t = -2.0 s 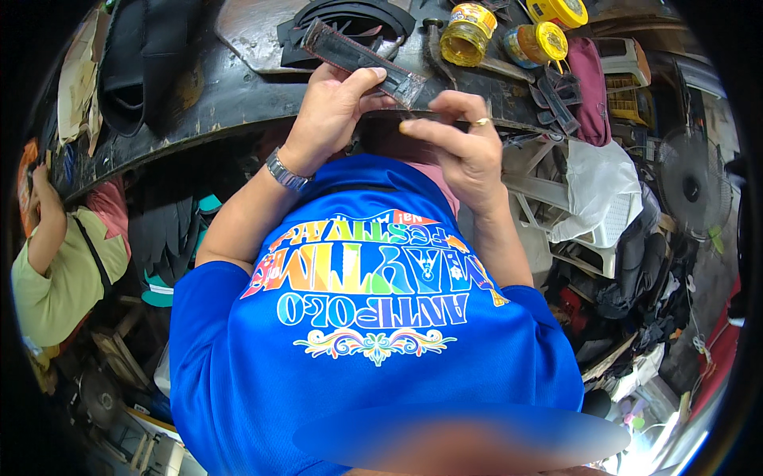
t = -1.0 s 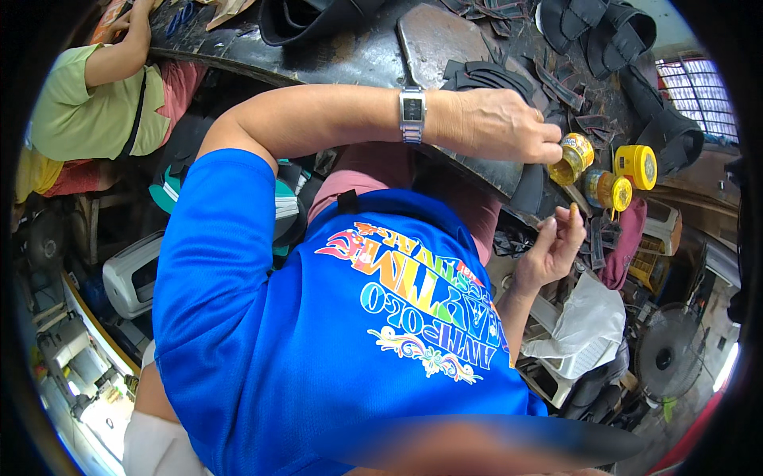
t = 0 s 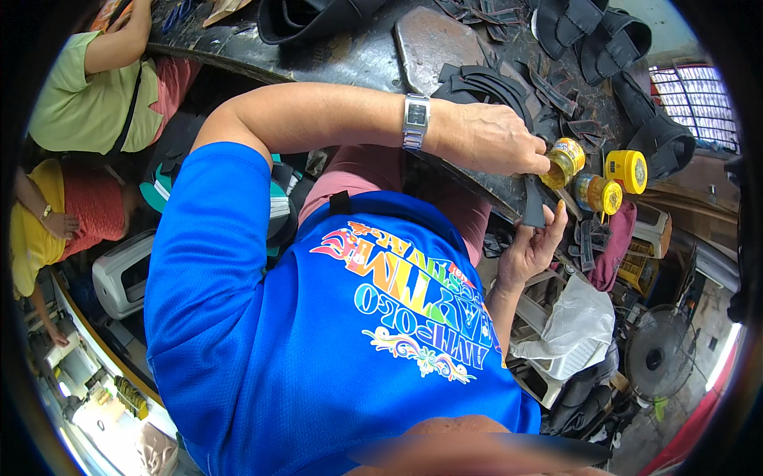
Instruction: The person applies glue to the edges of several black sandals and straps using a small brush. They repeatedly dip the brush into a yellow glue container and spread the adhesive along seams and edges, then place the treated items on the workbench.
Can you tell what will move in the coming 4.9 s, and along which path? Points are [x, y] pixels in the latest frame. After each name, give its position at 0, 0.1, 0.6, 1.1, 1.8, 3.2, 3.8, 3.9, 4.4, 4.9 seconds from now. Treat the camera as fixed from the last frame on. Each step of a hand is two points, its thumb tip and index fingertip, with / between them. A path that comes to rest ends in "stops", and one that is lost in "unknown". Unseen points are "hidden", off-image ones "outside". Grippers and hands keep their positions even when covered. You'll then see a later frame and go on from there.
black leather strap: [532, 190] [535, 192] [527, 200] [526, 203] outside [430, 2] outside outside hidden hidden
left hand: [513, 165]/[522, 160] [512, 165]/[519, 159] [505, 181]/[506, 170] [505, 183]/[507, 171] outside outside outside outside [506, 86]/[510, 71] [500, 73]/[501, 63]
right hand: [525, 219]/[559, 202] [529, 218]/[564, 204] [536, 213]/[572, 204] [530, 211]/[566, 202] [529, 199]/[564, 194] [525, 197]/[557, 190] stops

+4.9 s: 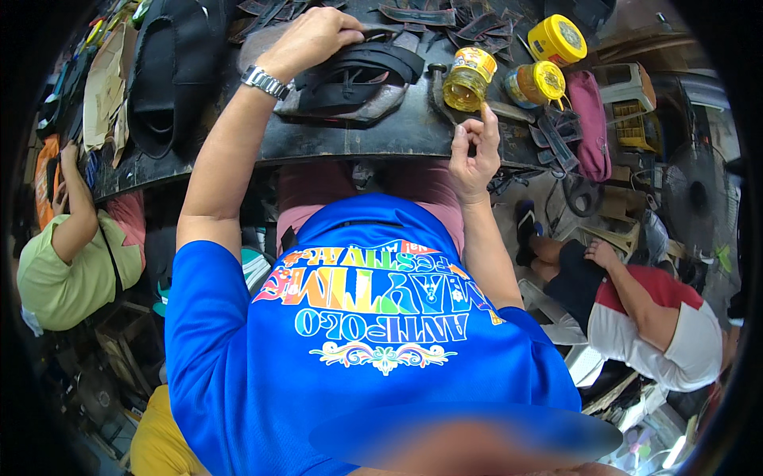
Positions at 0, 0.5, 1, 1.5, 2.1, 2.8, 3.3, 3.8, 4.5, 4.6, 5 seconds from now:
black leather strap: hidden [367, 85] [390, 147] [386, 156] [383, 161] [384, 151] [389, 154] [389, 153] [386, 165] [386, 164] [376, 164]
left hand: [359, 37]/[356, 26] [358, 81]/[378, 79] [402, 144]/[411, 147] [406, 148]/[419, 149] [399, 150]/[413, 153] [399, 136]/[407, 143] [403, 141]/[410, 146] [402, 140]/[407, 142] [401, 156]/[412, 156] [400, 154]/[413, 154] [394, 150]/[406, 158]
right hand: [456, 129]/[484, 104] [454, 137]/[467, 98] [469, 137]/[459, 124] [440, 154]/[417, 132] [436, 153]/[409, 133] [426, 165]/[463, 108] [422, 163]/[470, 106] [424, 173]/[466, 113] [436, 161]/[409, 140] [433, 162]/[408, 142] [436, 169]/[413, 165]

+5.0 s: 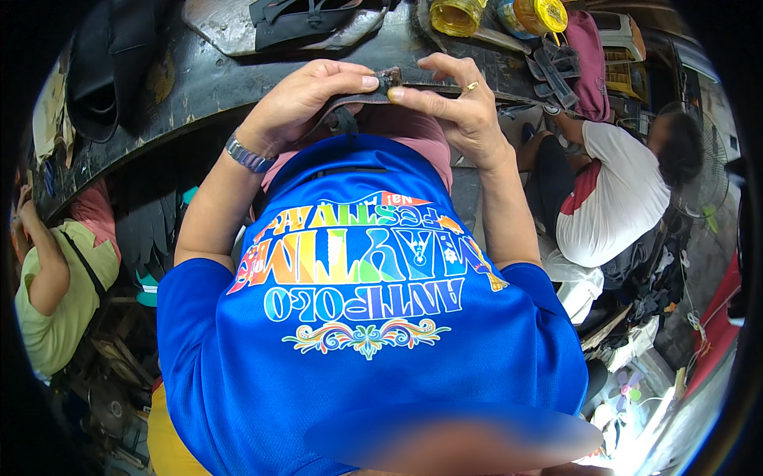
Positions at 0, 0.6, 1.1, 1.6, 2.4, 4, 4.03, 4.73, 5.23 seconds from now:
black leather strap: [352, 99] [347, 95] [354, 44] [358, 67] [334, 61] [344, 60] [344, 60] [326, 54] [252, 70]
left hand: [372, 82]/[386, 89] [365, 80]/[379, 86] [317, 18]/[347, 6] [381, 95]/[381, 96] [371, 61]/[374, 60] [369, 62]/[383, 63] [369, 62]/[383, 64] [353, 53]/[365, 52] [287, 60]/[292, 52]
right hand: [422, 101]/[396, 97] [413, 99]/[385, 82] [362, 113]/[400, 37] [404, 116]/[434, 30] [433, 64]/[454, 20] [435, 91]/[413, 61] [435, 92]/[412, 60] [423, 109]/[405, 81] [499, 144]/[491, 131]

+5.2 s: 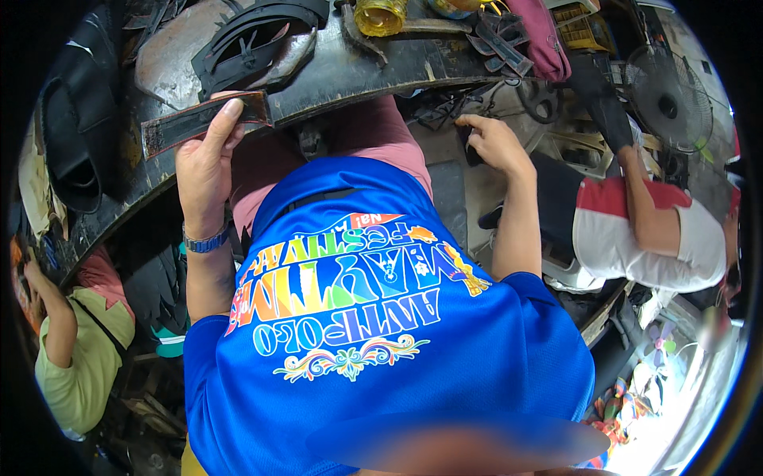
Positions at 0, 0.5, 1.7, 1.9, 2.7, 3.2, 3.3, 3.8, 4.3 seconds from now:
black leather strap: [205, 121] [304, 94] outside outside outside [162, 36] [164, 45] [143, 51] [142, 55]
left hand: [233, 104]/[238, 96] [332, 104]/[314, 92] outside outside outside [154, 39]/[145, 29] [155, 48]/[140, 39] [140, 49]/[133, 37] [261, 74]/[265, 46]
right hand: [469, 131]/[458, 120] [395, 85]/[395, 32] [356, 89]/[382, 23] [374, 90]/[408, 29] [380, 100]/[410, 41] [359, 107]/[382, 42] [355, 112]/[376, 45] [371, 111]/[375, 60] [379, 80]/[385, 25]

